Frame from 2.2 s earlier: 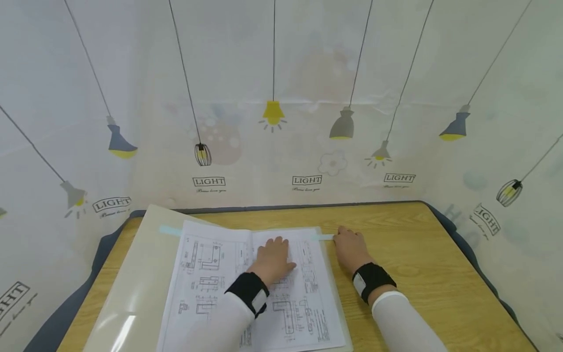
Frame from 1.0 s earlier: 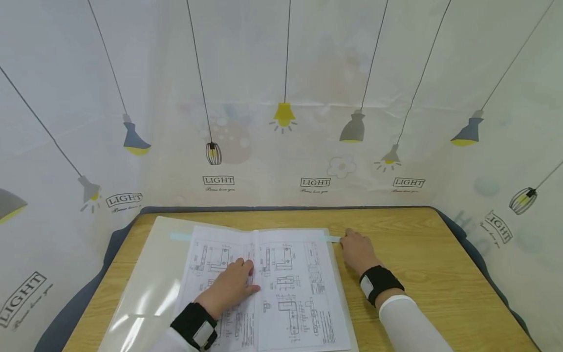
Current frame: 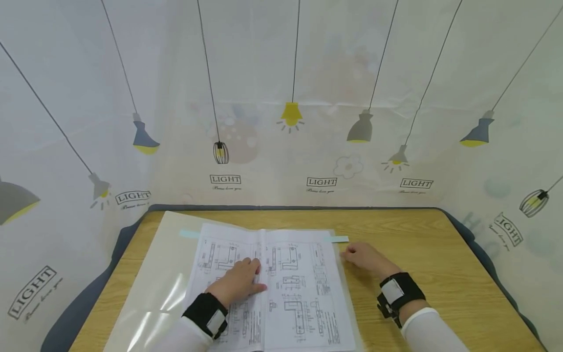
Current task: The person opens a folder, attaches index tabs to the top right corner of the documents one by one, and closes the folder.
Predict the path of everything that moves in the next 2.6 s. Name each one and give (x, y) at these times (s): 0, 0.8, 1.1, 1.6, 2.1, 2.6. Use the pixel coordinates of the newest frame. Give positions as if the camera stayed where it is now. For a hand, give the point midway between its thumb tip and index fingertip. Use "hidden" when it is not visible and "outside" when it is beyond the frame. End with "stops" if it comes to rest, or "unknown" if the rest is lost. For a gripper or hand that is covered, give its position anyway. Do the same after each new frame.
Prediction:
left hand: (266, 276) (266, 277) (267, 276) (305, 320) (309, 332) (300, 292)
right hand: (343, 254) (346, 278) stops

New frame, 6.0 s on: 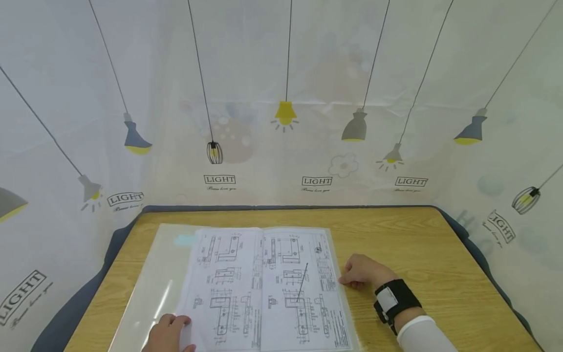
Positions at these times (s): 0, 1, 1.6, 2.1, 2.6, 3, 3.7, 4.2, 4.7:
right hand: (342, 277) (342, 277) (341, 277) (342, 276) (342, 276) (341, 278) (291, 342) outside unknown

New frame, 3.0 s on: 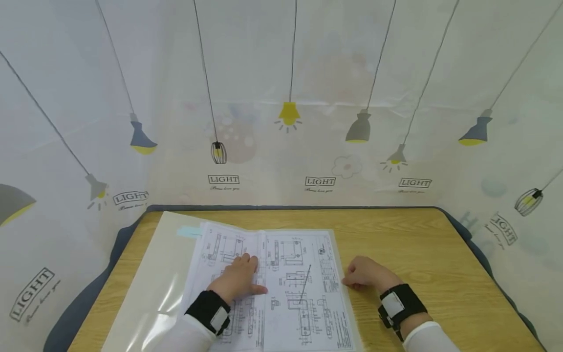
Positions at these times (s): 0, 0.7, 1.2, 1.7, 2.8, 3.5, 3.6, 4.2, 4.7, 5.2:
pad of light blue index tabs: hidden hidden hidden hidden (307, 323) (304, 321) (303, 319) (297, 315) (293, 312) (290, 307)
left hand: (265, 273) (265, 273) (264, 275) (264, 275) (292, 310) (293, 314) (292, 313) (289, 310) (288, 306) (285, 301)
right hand: (344, 278) (295, 341) outside unknown

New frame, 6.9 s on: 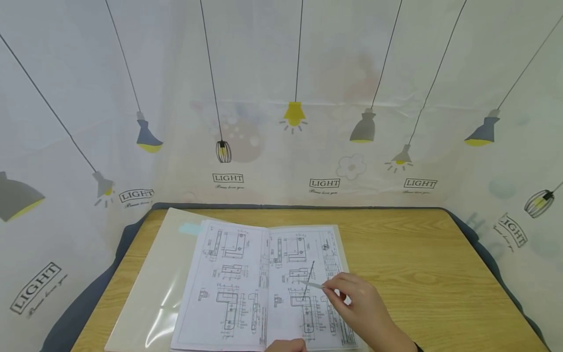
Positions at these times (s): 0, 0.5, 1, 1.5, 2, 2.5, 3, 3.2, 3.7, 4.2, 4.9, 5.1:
light blue index tab: (316, 286) (315, 285) (319, 281) (326, 272) (322, 281) (317, 289) (316, 295) (314, 288) (324, 261) (329, 238) stops
right hand: (321, 286) (321, 285) (322, 278) (332, 267) (331, 269) (327, 275) (326, 280) (323, 278) (328, 257) (334, 232) stops

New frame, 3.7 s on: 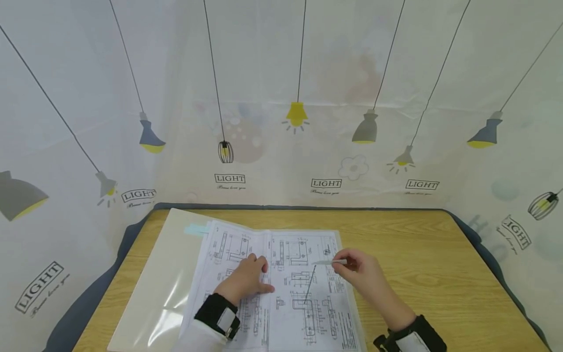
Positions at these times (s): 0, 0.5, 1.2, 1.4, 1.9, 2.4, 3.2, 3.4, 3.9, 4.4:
light blue index tab: (326, 262) (331, 238) (331, 236) (331, 237) (333, 239) stops
right hand: (330, 258) (336, 232) (338, 231) (337, 234) (337, 234) (337, 235) (340, 234) (338, 236) (342, 241) (342, 243)

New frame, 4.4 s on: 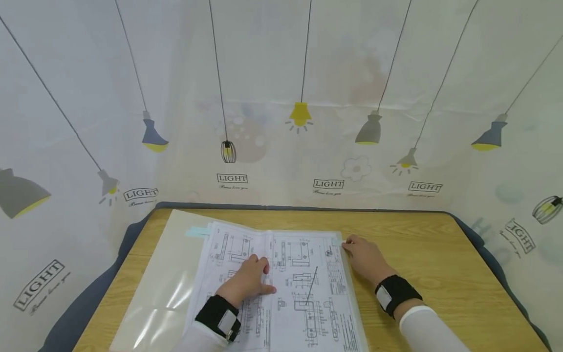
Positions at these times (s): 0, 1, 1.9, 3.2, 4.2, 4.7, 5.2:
left hand: (274, 278) (307, 264) (332, 249) (334, 249) (329, 254) (302, 262) (270, 276)
right hand: (344, 244) (344, 244) (342, 244) (341, 242) (357, 247) stops

